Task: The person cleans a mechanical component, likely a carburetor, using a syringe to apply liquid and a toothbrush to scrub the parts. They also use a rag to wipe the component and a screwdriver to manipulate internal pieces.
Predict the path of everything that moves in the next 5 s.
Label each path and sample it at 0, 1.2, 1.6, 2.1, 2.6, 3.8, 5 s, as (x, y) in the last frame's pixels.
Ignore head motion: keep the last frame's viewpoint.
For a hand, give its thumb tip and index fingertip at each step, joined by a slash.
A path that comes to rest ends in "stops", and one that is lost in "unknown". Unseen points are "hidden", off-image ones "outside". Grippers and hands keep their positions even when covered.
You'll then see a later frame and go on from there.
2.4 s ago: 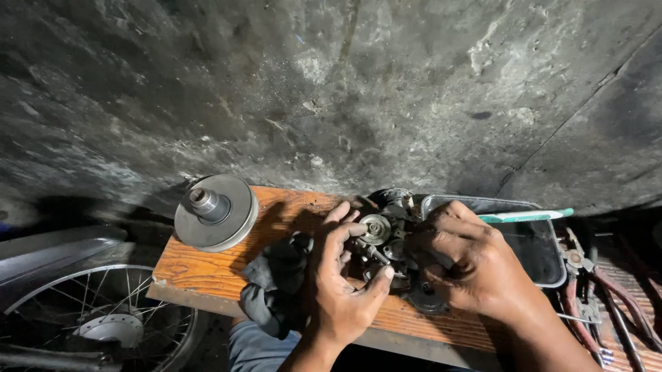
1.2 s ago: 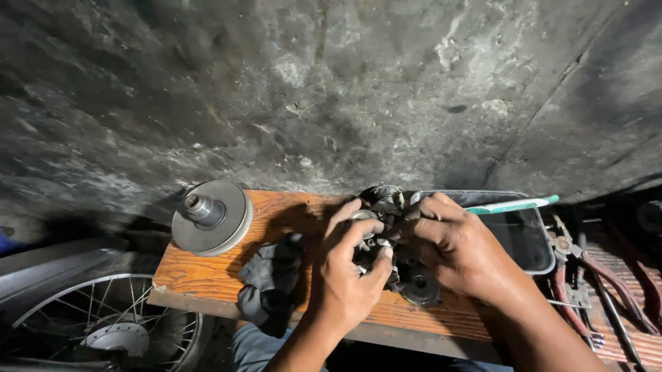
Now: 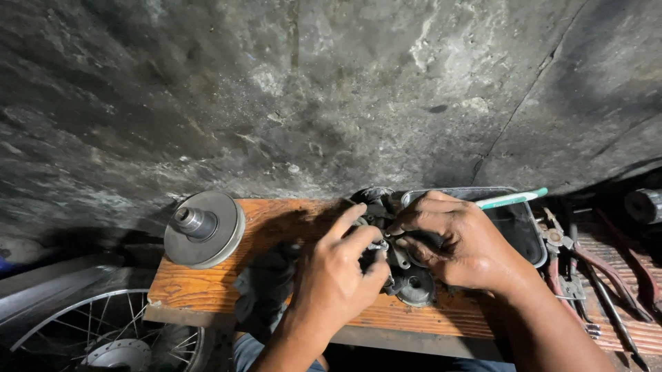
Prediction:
left hand: (379, 255)/(376, 244) (380, 251)/(377, 241) (382, 250)/(379, 244) (376, 261)/(380, 238) (370, 262)/(378, 239) (383, 288)/(374, 238) (382, 291)/(385, 272)
right hand: (400, 241)/(391, 236) (398, 242)/(389, 235) (399, 243)/(393, 240) (401, 244)/(392, 241) (420, 272)/(412, 258) (399, 264)/(394, 258) (398, 255)/(385, 252)

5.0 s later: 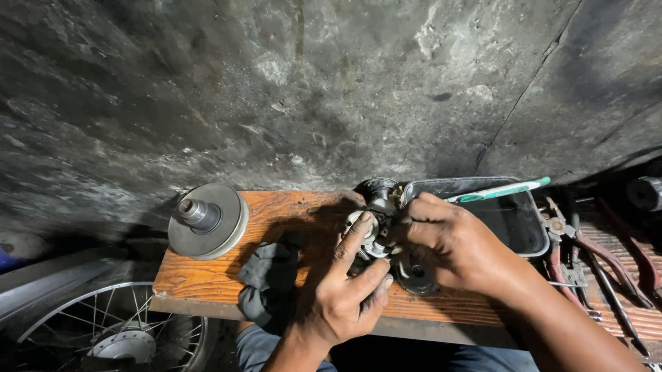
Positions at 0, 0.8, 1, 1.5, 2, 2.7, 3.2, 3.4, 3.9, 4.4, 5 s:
left hand: (385, 278)/(388, 260) (385, 274)/(380, 262) (383, 272)/(382, 259) (374, 264)/(364, 232) (379, 265)/(371, 230) (388, 270)/(375, 236) (387, 266)/(372, 236) (386, 265)/(369, 236) (387, 273)/(377, 243) (395, 273)/(379, 246) (396, 273)/(381, 247)
right hand: (401, 243)/(388, 240) (411, 246)/(382, 241) (424, 245)/(398, 245) (401, 233)/(393, 236) (389, 240)/(385, 234) (392, 241)/(390, 237) (389, 241)/(389, 234) (390, 238)/(389, 233) (395, 253)/(395, 239) (400, 255)/(388, 234) (430, 264)/(404, 247)

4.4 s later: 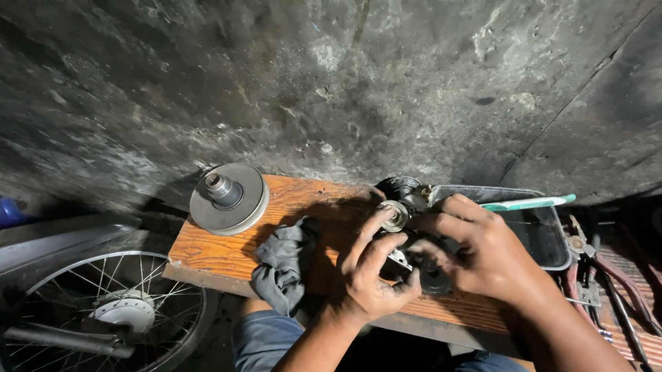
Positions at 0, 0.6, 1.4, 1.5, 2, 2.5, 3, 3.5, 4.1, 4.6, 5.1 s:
gray-handled screwdriver: hidden hidden hidden hidden hidden hidden (489, 279) (485, 277) (563, 213) (507, 199) (499, 200)
left hand: (415, 264)/(402, 235) (415, 264)/(405, 237) (417, 267)/(408, 241) (419, 268)/(408, 241) (418, 267)/(408, 241) (421, 266)/(410, 240) (400, 263)/(389, 237) (418, 278)/(404, 260) (419, 273)/(406, 253) (433, 271)/(418, 247) (436, 268)/(419, 247)
right hand: (419, 249)/(410, 227) (447, 262)/(423, 242) (424, 248)/(432, 249) (426, 248)/(433, 250) (431, 250)/(445, 252) (433, 251)/(438, 235) (491, 243)/(487, 242) (506, 322)/(495, 275) (558, 250)/(609, 170) (507, 207)/(550, 163) (496, 210)/(544, 170)

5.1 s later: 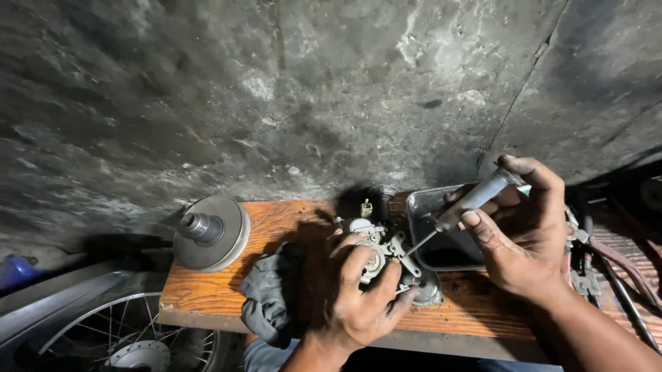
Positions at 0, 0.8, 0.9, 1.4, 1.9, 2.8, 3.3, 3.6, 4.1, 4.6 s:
gray-handled screwdriver: (465, 208) (468, 210) (469, 213) (467, 216) (468, 219) (471, 220) (470, 222) (462, 222) (467, 225) (470, 222)
right hand: (468, 216)/(510, 167) (469, 226)/(515, 175) (471, 231)/(520, 179) (470, 233)/(519, 186) (477, 244)/(526, 207) (463, 240)/(522, 194) (469, 243)/(504, 184) (466, 240)/(505, 185) (448, 251)/(499, 184) (447, 241)/(496, 176)

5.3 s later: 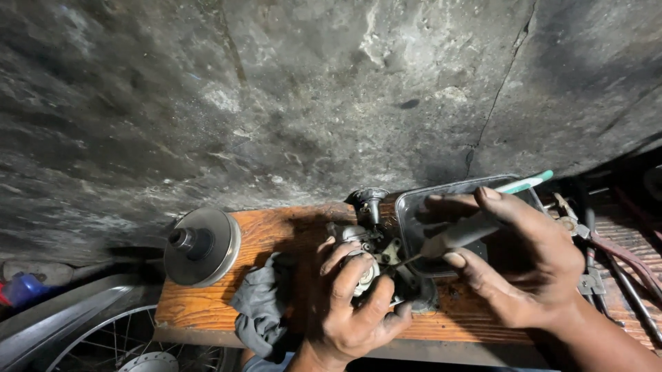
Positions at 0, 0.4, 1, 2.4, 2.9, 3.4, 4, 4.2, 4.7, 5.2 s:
right hand: (456, 257)/(484, 193) (441, 263)/(494, 203) (453, 261)/(495, 196) (456, 273)/(477, 205) (454, 262)/(490, 193) (446, 262)/(488, 198) (464, 252)/(482, 184) (458, 256)/(485, 199) (468, 259)/(490, 192) (463, 250)/(493, 192)

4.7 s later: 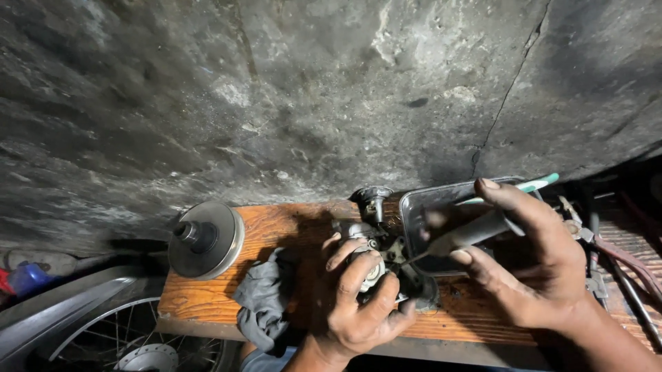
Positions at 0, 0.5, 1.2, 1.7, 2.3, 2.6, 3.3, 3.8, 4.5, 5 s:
right hand: (471, 258)/(495, 192) (466, 249)/(498, 192) (467, 254)/(487, 189) (466, 251)/(487, 189) (457, 247)/(494, 183) (463, 247)/(484, 183) (459, 251)/(496, 191) (471, 248)/(490, 188) (455, 253)/(495, 187) (460, 254)/(515, 191)

